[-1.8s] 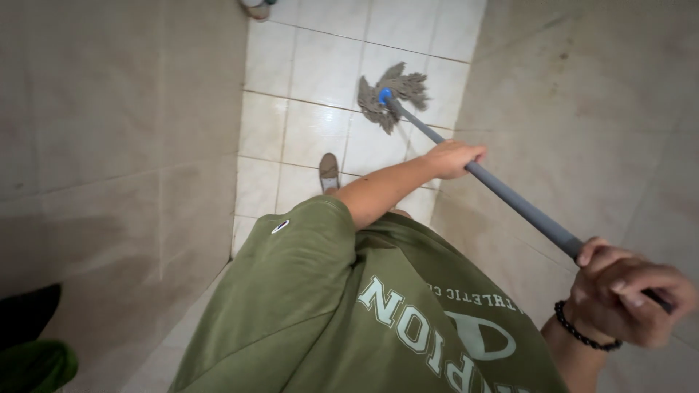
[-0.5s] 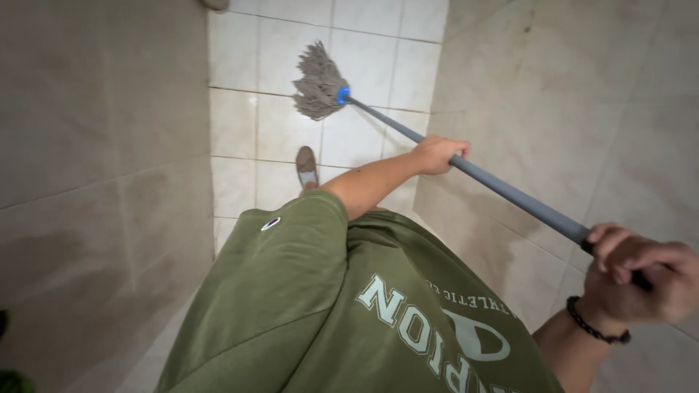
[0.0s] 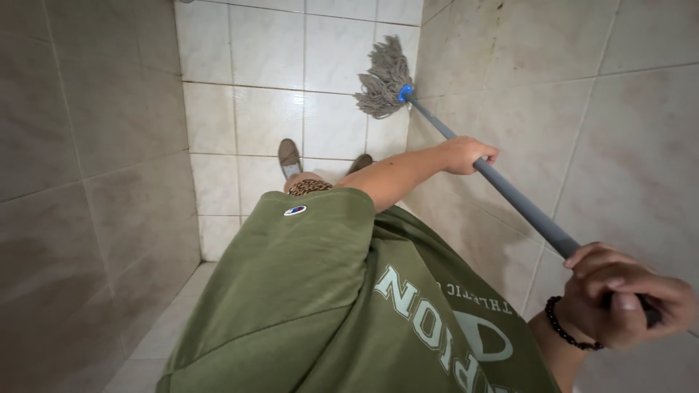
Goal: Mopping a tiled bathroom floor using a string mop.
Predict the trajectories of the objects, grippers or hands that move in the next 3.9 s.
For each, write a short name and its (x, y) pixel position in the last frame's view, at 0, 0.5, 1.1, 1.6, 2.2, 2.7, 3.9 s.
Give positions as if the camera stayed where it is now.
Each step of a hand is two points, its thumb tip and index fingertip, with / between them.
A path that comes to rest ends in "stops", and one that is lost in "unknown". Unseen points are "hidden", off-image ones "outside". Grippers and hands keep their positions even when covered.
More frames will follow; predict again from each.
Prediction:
string mop with grey handle: (441, 128) (361, 120) (234, 90) (335, 115) (450, 132) (389, 113) (324, 118)
left hand: (480, 167)/(487, 163) (415, 152)/(422, 147) (306, 107)/(315, 103) (389, 149)/(398, 146) (491, 173)/(499, 173) (449, 146)/(457, 142) (384, 146)/(395, 138)
right hand: (630, 292)/(622, 281) (602, 276)/(575, 270) (435, 150)/(426, 161) (575, 229)/(547, 242) (693, 314)/(650, 305) (673, 264)/(635, 247) (574, 222)/(548, 236)

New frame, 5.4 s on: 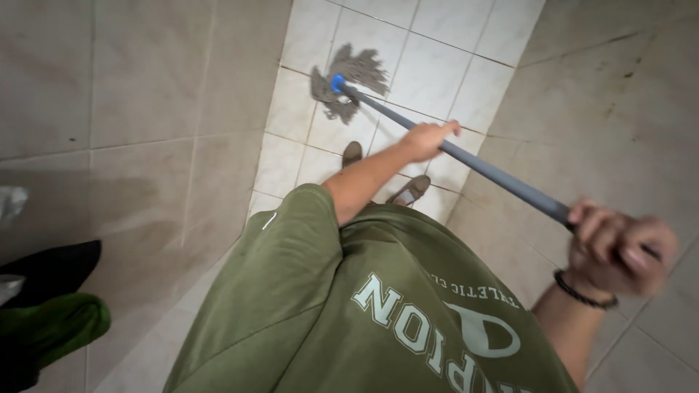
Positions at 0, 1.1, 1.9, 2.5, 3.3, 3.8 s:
string mop with grey handle: (393, 116) (502, 173) (497, 150) (369, 79) (517, 144) (556, 168)
left hand: (442, 149)/(456, 133) (523, 214)/(548, 212) (529, 190)/(540, 186) (410, 113)/(413, 104) (533, 187)/(552, 184) (578, 221)/(587, 219)
right hand: (630, 252)/(623, 252) outside outside (545, 183)/(532, 193) outside outside

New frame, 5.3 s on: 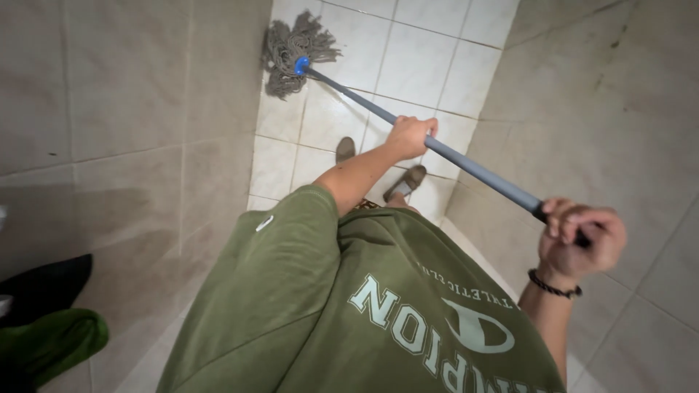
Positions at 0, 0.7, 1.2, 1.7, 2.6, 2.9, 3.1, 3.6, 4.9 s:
string mop with grey handle: (374, 108) (531, 175) (507, 169) (398, 118) (390, 124) (468, 152) (520, 169) (532, 158) (343, 72)
left hand: (424, 141)/(432, 136) (571, 226)/(583, 225) (541, 218)/(550, 213) (448, 156)/(454, 147) (433, 154)/(443, 149) (502, 192)/(516, 188) (544, 214)/(561, 212) (562, 209)/(567, 206) (401, 94)/(407, 84)
right hand: (592, 226)/(574, 226) outside outside (628, 268)/(602, 264) (608, 253)/(584, 256) outside/(688, 342) outside outside (613, 119)/(583, 123)

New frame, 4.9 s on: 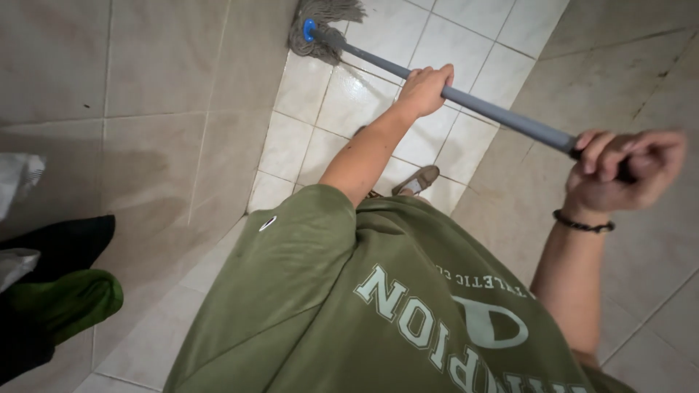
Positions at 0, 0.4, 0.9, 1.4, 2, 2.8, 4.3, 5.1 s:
string mop with grey handle: (388, 66) (371, 108) (323, 172) (365, 139) (451, 29) (364, 125) (570, 156) (405, 94)
left hand: (437, 95)/(445, 86) (427, 111)/(428, 101) (371, 153)/(368, 145) (426, 132)/(434, 123) (503, 62)/(515, 46) (422, 128)/(423, 116) (580, 213)/(593, 215) (437, 132)/(450, 123)
right hand: (664, 156)/(631, 155) (675, 96)/(644, 99) (491, 99)/(483, 101) (662, 97)/(637, 118) outside/(681, 151) (635, 116)/(613, 134) outside (598, 221)/(585, 223)

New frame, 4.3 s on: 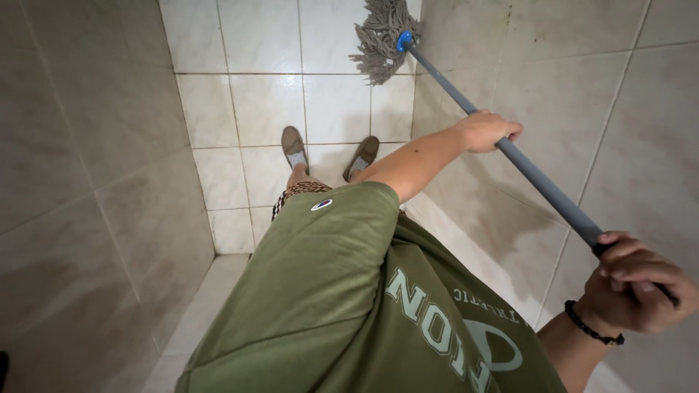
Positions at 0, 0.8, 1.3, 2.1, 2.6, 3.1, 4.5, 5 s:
string mop with grey handle: (458, 97) (271, 105) (384, 127) (482, 103) (470, 13) outside outside outside
left hand: (498, 143)/(509, 140) (335, 120)/(343, 107) (434, 166)/(448, 159) (476, 166)/(485, 167) (441, 79)/(458, 69) (442, 69)/(449, 60) (425, 68)/(438, 56) outside
right hand: (644, 281)/(626, 275) (483, 165)/(473, 171) (636, 276)/(607, 282) (571, 313)/(556, 309) (468, 163)/(464, 159) (445, 117)/(444, 119) (432, 107)/(423, 98) outside

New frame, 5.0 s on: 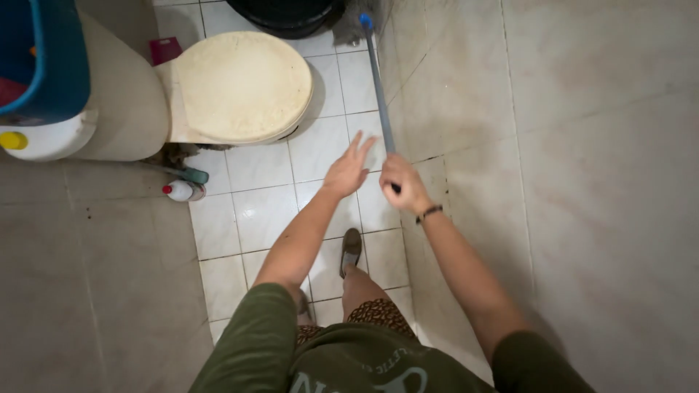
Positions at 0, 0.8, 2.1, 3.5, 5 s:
string mop with grey handle: (383, 111) (328, 247) (287, 302) (287, 371) (409, 364)
left hand: (364, 173)/(374, 139) (348, 279)/(354, 274) (325, 284)/(331, 274) (346, 337)/(352, 331) (469, 372)/(476, 367)
right hand: (387, 184)/(387, 184) (339, 389)/(338, 391) outside outside outside

